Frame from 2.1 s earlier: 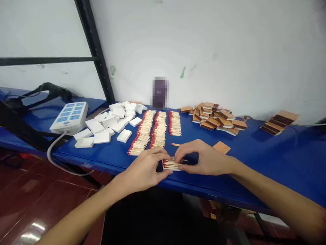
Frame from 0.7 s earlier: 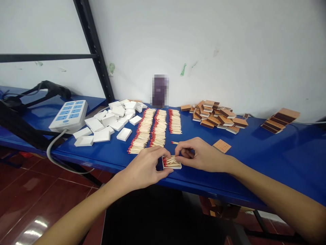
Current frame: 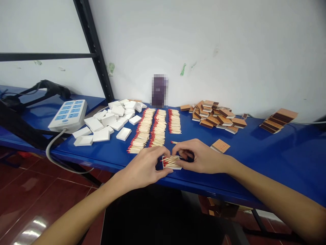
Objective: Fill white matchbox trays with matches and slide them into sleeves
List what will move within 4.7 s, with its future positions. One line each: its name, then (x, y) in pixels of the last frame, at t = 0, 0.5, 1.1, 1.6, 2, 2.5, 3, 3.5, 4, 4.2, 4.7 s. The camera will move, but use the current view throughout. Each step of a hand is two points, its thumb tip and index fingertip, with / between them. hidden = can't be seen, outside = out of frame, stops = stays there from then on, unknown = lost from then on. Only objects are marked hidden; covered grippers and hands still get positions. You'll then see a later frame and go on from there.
red-tipped match: (175, 142) (175, 142) (175, 142) (178, 142) (178, 143) (174, 142) (177, 146) (182, 146) stops
left hand: (172, 170)/(169, 160) (172, 171)/(168, 160) (173, 170)/(171, 159) (174, 169)/(178, 158) (172, 167)/(179, 163) (172, 166)/(174, 162) (171, 164)/(176, 162) (170, 164)/(178, 160) (167, 164)/(178, 162) (168, 164)/(179, 157) (171, 165)/(178, 158)
right hand: (176, 162)/(175, 161) (176, 166)/(170, 164) (178, 151)/(174, 150) (178, 145)/(180, 144) (179, 142)/(182, 145) (175, 141)/(173, 143) (182, 150)/(175, 148) (184, 150)/(186, 150) stops

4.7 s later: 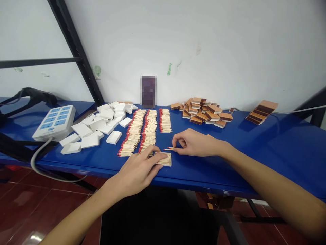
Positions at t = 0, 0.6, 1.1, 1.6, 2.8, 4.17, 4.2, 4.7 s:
orange-brown matchbox sleeve: (210, 140) (210, 140) (210, 140) (210, 140) (210, 140) (210, 140) (210, 140) (186, 163)
red-tipped match: (171, 148) (168, 150) (164, 158) hidden hidden hidden hidden hidden
left hand: (160, 165)/(168, 157) (161, 165)/(161, 145) (163, 168)/(155, 160) (164, 169)/(156, 163) (164, 167)/(160, 163) (164, 167)/(167, 156) (164, 167)/(167, 156) (163, 168)/(171, 153)
right hand: (174, 151)/(176, 151) (172, 155)/(172, 153) (167, 163)/(170, 161) (181, 170)/(184, 167) (169, 158)/(172, 159) (212, 145)/(200, 136) (215, 146)/(202, 137) (191, 173)/(185, 161)

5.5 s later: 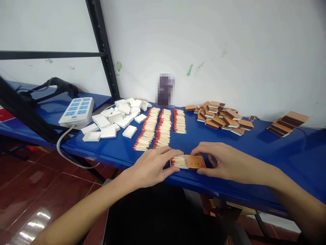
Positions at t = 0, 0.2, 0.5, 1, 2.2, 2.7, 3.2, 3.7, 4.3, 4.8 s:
orange-brown matchbox sleeve: (196, 162) (189, 166) (177, 163) (181, 163) (301, 112) (298, 115) stops
empty white matchbox tray: (129, 131) (129, 131) (129, 131) (129, 131) (129, 131) (129, 131) (130, 130) (185, 158) (189, 167) (189, 168)
left hand: (178, 168)/(183, 154) (179, 172)/(185, 155) (180, 176)/(189, 152) (177, 173)/(193, 152) (180, 168)/(188, 157) (132, 115)/(130, 112) (132, 136)/(128, 136) (177, 166)/(180, 168) (181, 173)/(182, 177) (182, 173)/(190, 159)
right hand: (199, 170)/(193, 160) (191, 176)/(188, 164) (177, 170)/(178, 165) (179, 171)/(178, 167) (286, 123)/(288, 122) (260, 125)/(247, 114) (269, 112)/(266, 116) (227, 140)/(223, 132) (180, 129)/(177, 120) (181, 133)/(179, 132)

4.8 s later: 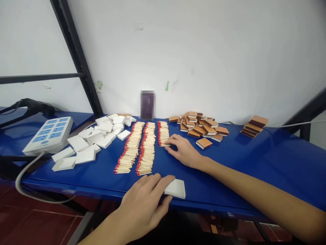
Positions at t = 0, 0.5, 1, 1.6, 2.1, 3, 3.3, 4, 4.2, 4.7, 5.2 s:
small bunch of red-tipped matches: hidden hidden hidden (165, 149) (166, 154) (166, 157) (166, 157) (166, 158) (166, 160) stops
left hand: (167, 196)/(174, 179) (168, 194)/(174, 173) (168, 194)/(172, 175) (168, 199)/(172, 181) (169, 200)/(173, 186) stops
right hand: (166, 148)/(164, 147) (166, 147)/(161, 142) (165, 149)/(161, 144) (166, 150)/(162, 150) (167, 152)/(162, 151) (168, 152)/(162, 150) (168, 151)/(163, 151) (168, 159)/(170, 161) (171, 161)/(171, 163) (170, 152)/(168, 155) (168, 154)/(165, 156)

